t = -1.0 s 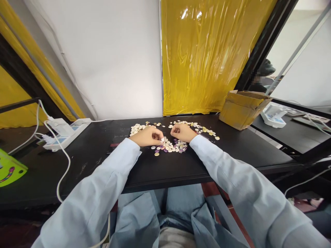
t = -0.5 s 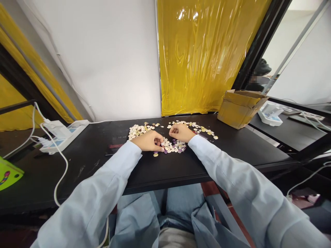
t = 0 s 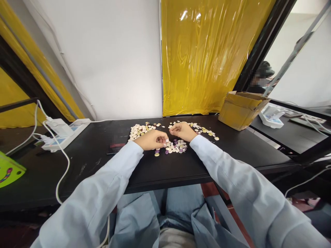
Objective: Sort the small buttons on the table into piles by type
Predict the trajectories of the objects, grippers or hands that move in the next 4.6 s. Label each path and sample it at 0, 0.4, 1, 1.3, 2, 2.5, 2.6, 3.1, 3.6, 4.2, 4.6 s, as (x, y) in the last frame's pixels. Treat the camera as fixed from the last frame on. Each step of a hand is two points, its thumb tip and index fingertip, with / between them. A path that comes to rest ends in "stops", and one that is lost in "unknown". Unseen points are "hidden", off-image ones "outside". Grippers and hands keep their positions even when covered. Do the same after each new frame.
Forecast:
left hand: (166, 146)/(167, 144) (167, 139)/(165, 132) (167, 137)/(164, 129) (167, 138)/(165, 130) (167, 139)/(164, 131) (166, 138)/(164, 133) (166, 137)/(164, 133) (165, 137)/(165, 133) (157, 134)/(158, 136) (158, 142)/(161, 141) (159, 143)/(162, 141)
right hand: (171, 133)/(170, 132) (166, 135)/(167, 134) (166, 135)/(169, 135) (166, 136)/(168, 137) (166, 138)/(166, 138) (166, 136)/(167, 135) (167, 136)/(166, 134) (167, 136)/(168, 137) (168, 135)/(169, 137) (169, 142)/(170, 141) (171, 140)/(170, 141)

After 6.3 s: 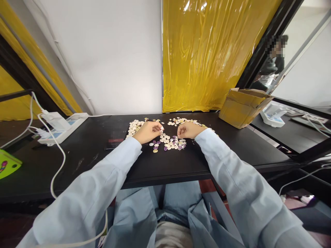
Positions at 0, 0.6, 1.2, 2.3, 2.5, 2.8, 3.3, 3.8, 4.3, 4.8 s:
small cream and yellow button: hidden (166, 131) (165, 130) (165, 129) (165, 129) (160, 127) (155, 132) hidden hidden hidden
left hand: (163, 133)/(163, 131) (168, 132)/(166, 129) (166, 128)/(162, 128) (169, 130)/(165, 131) (169, 132)/(165, 132) (162, 127)/(161, 130) (154, 133)/(151, 135) (160, 135)/(162, 134) (162, 130)/(163, 130) (168, 130)/(165, 128)
right hand: (179, 138)/(179, 137) (169, 130)/(169, 130) (168, 131)/(169, 131) (166, 130)/(169, 129) (165, 131)/(168, 131) (168, 126)/(170, 128) (176, 136)/(175, 135) (178, 137)/(176, 136) (173, 133)/(169, 130) (169, 131)/(167, 129)

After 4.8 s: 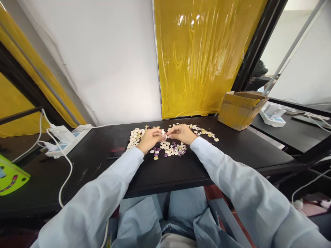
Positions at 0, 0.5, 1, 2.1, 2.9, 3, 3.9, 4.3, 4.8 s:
left hand: (168, 137)/(165, 135) (168, 139)/(165, 135) (161, 136)/(162, 134) (159, 151)/(158, 148) (166, 137)/(165, 131) (166, 135)/(165, 130) (155, 143)/(158, 139) (164, 150)/(161, 147) (163, 149)/(163, 148)
right hand: (169, 137)/(168, 135) (167, 138)/(173, 132) (169, 136)/(171, 133) (175, 144)/(175, 143) (165, 136)/(167, 133) (165, 135)/(167, 133) (176, 147)/(175, 144) (176, 145)/(173, 144) (173, 140)/(170, 138)

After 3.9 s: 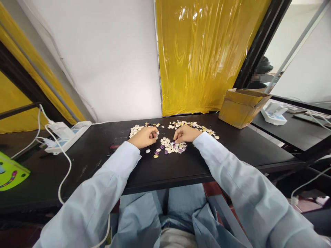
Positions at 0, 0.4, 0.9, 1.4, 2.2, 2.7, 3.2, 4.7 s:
small purple button: hidden hidden (163, 143) (165, 137) (166, 134) (164, 132) hidden hidden
left hand: (155, 140)/(158, 136) (164, 148)/(161, 145) (163, 147)/(163, 145) (166, 138)/(166, 137) (167, 136)/(166, 135) (165, 134)/(164, 133) (158, 139)/(160, 138) (161, 145)/(160, 142)
right hand: (176, 144)/(175, 141) (176, 143)/(173, 142) (173, 138)/(170, 136) (167, 137)/(167, 135) (167, 135)/(167, 134) (166, 132)/(166, 132) (174, 144)/(173, 141) (169, 136)/(166, 133)

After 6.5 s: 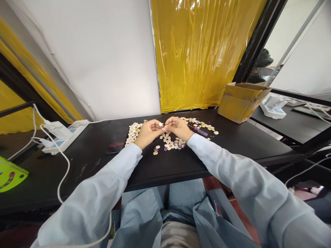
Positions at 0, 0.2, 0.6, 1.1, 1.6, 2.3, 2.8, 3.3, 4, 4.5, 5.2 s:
small white and purple button: (164, 129) (157, 131) (156, 137) hidden hidden hidden hidden hidden hidden hidden hidden
small patterned white button: hidden hidden hidden hidden hidden hidden hidden hidden hidden (161, 143) (165, 132)
left hand: (167, 131)/(163, 128) (158, 131)/(158, 130) (155, 135)/(156, 134) (163, 139)/(162, 137) (164, 137)/(163, 136) (167, 135)/(165, 133) (168, 135)/(166, 134) (163, 135)/(163, 134) (161, 148)/(159, 145) (163, 146)/(161, 143) (167, 133)/(164, 131)
right hand: (163, 127)/(167, 125) (166, 129)/(167, 128) (176, 136)/(174, 134) (178, 139)/(178, 139) (178, 140)/(177, 140) (170, 135)/(170, 136) (168, 135)/(169, 136) (171, 136)/(171, 134) (184, 138)/(180, 137) (186, 138)/(182, 136) (167, 134)/(168, 130)

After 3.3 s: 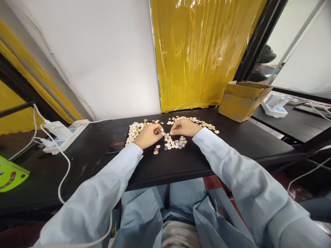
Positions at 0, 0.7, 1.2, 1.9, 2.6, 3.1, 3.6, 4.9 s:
small patterned white button: hidden hidden (161, 142) (165, 131) (166, 132) (166, 130) (166, 132) hidden
left hand: (164, 134)/(163, 134) (161, 147)/(160, 145) (163, 146)/(162, 143) (167, 133)/(164, 131) (168, 133)/(166, 131) (166, 131)/(164, 130) (168, 134)/(166, 132) (160, 153)/(162, 149)
right hand: (171, 135)/(172, 134) (184, 137)/(181, 136) (186, 138)/(182, 136) (167, 133)/(169, 129) (166, 135)/(168, 132) (167, 133)/(168, 132) (165, 135)/(168, 133) (176, 133)/(174, 132)

